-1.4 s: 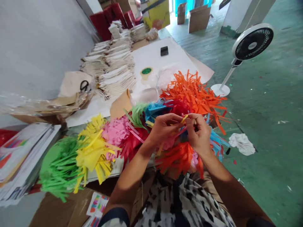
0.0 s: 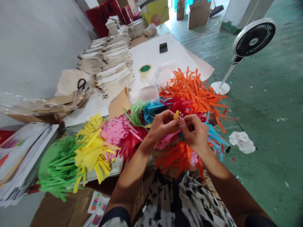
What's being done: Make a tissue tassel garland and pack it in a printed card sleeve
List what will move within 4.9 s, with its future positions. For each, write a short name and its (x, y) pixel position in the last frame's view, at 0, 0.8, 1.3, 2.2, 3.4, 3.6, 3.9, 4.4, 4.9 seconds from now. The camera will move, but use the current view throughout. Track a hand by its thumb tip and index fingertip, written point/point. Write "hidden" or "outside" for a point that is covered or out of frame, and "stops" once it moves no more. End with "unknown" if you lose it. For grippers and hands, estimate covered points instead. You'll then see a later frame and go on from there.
multicolored tissue tassel bunch: (179, 153) (180, 154) (179, 154) (180, 154) (183, 157) (181, 156) (181, 153) (179, 151) (179, 153)
yellow tissue tassel: (176, 115) (174, 115) (177, 118) (180, 117) (166, 124) (171, 125) (168, 125) (159, 124) (168, 126)
light green tissue tassel: (135, 113) (135, 113) (135, 113) (135, 113) (135, 113) (135, 113) (135, 113) (136, 111) (159, 114)
white ribbon with needle: hidden hidden hidden hidden (190, 126) (189, 123) (198, 116) (188, 118) (186, 116)
left hand: (182, 120)/(176, 121) (179, 122)/(175, 118) (179, 124)/(177, 119) (179, 117)/(176, 119) (182, 122)/(180, 124) (185, 132)/(180, 126) (169, 126)/(169, 120) (135, 119)/(136, 119) (168, 110)/(165, 111)
right hand: (180, 120)/(182, 123) (178, 123)/(180, 126) (177, 122)/(179, 126) (179, 121)/(180, 124) (197, 116)/(191, 120) (195, 118)/(190, 119) (199, 117)/(196, 120) (189, 120)/(185, 119) (187, 119)/(184, 119)

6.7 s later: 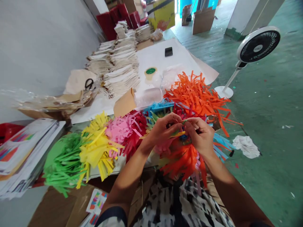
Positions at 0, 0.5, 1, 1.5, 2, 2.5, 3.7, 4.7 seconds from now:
multicolored tissue tassel bunch: (184, 155) (184, 155) (185, 155) (184, 156) (184, 156) (184, 156) (184, 156) (183, 142)
yellow tissue tassel: (176, 135) (175, 136) (174, 136) (173, 136) (170, 138) (166, 139) (165, 139) hidden
light green tissue tassel: (168, 126) (169, 127) (169, 127) (169, 128) (171, 128) (171, 129) (173, 129) (174, 115)
white ribbon with needle: hidden hidden hidden hidden hidden hidden (183, 115) (189, 104)
left hand: (185, 128)/(181, 124) (184, 128)/(180, 125) (183, 126)/(183, 125) (183, 126)/(181, 124) (181, 126)/(177, 124) (182, 130)/(177, 126) (179, 115)/(178, 117) (185, 119)/(178, 123)
right hand: (185, 123)/(183, 122) (183, 124)/(181, 118) (184, 123)/(181, 120) (183, 123)/(183, 123) (181, 125)/(181, 124) (181, 124)/(180, 124) (181, 126)/(180, 116) (189, 104)/(185, 105)

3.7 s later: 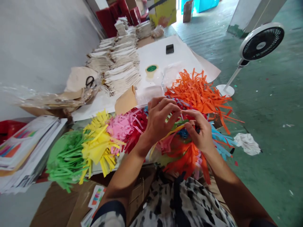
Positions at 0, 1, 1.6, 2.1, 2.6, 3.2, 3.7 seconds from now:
multicolored tissue tassel bunch: (186, 153) (184, 139) (183, 140) (185, 144) (180, 150) (163, 158) (157, 158)
light green tissue tassel: (174, 126) (176, 112) (177, 113) (179, 115) (177, 117) (150, 124) (139, 129)
white ribbon with needle: (185, 112) (191, 101) (188, 99) (193, 92) (197, 83) (172, 136) (176, 137)
left hand: (180, 112)/(180, 114) (187, 116)/(180, 120) (185, 124)/(182, 121) (194, 127)/(189, 122) (197, 134)/(189, 123) (172, 137)/(167, 130) (161, 136)/(157, 127)
right hand: (183, 123)/(181, 114) (191, 100)/(187, 101) (194, 86)/(189, 89) (202, 74)/(192, 78) (204, 59)/(188, 67) (166, 138)/(174, 139) (182, 140)/(184, 140)

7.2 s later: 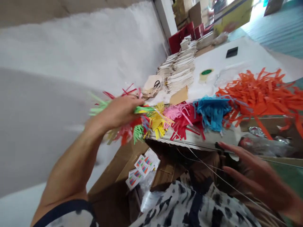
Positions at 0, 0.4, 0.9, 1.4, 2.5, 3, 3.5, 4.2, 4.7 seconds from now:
multicolored tissue tassel bunch: (124, 119) (160, 143) (165, 161) (186, 199) (194, 183) (199, 178) (195, 170) (195, 160) (206, 160)
light green tissue tassel: (107, 108) (147, 134) (156, 151) (175, 185) hidden hidden (192, 149) (193, 145) (198, 157)
white ribbon with needle: (163, 116) (183, 121) (191, 130) (208, 161) (203, 143) (201, 133) (198, 133) (211, 135) hidden
left hand: (142, 113)/(142, 111) (175, 128)/(174, 125) (184, 152)/(179, 147) (201, 189)/(205, 192) (193, 160)/(204, 151) (206, 163)/(205, 158) (206, 167)/(206, 155) (203, 150)/(204, 147) (184, 162)/(191, 131)
right hand: (208, 160)/(208, 138) (174, 138)/(177, 137) (195, 136)/(198, 141) (208, 165)/(212, 170) (197, 159)/(197, 149) (190, 148)/(191, 147) (195, 144)/(204, 150) (189, 148)/(194, 134) (198, 144)/(202, 146)

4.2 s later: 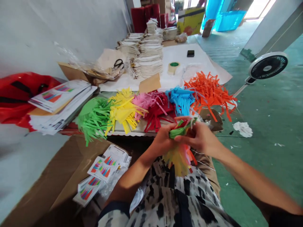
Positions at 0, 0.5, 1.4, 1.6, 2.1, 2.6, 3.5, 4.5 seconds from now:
multicolored tissue tassel bunch: (181, 148) (193, 145) (181, 148) (181, 151) (180, 147) (180, 144) (185, 142) (178, 154)
light green tissue tassel: (177, 133) (185, 145) (179, 151) (179, 154) (182, 147) (186, 146) (190, 152) hidden
left hand: (188, 137)/(186, 133) (174, 153)/(175, 119) (185, 156)/(188, 140) (185, 153)/(189, 144) (185, 150)/(185, 134) (182, 134)/(180, 126) (191, 154)/(188, 141) (183, 156)/(180, 145)
right hand: (175, 137)/(176, 122) (186, 131)/(187, 133) (178, 137)/(177, 134) (180, 136)/(176, 133) (181, 126)/(180, 127) (182, 126)/(193, 133) (182, 125)/(184, 131) (178, 134)/(176, 134)

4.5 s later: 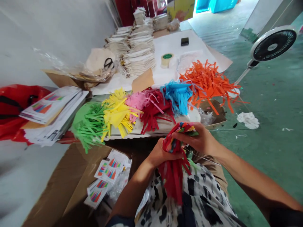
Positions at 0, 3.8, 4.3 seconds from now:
multicolored tissue tassel bunch: (176, 158) hidden (132, 126)
white ribbon with needle: hidden (160, 150) (170, 135)
right hand: (173, 137)/(172, 137) (168, 167)/(177, 168) (179, 138)/(183, 144)

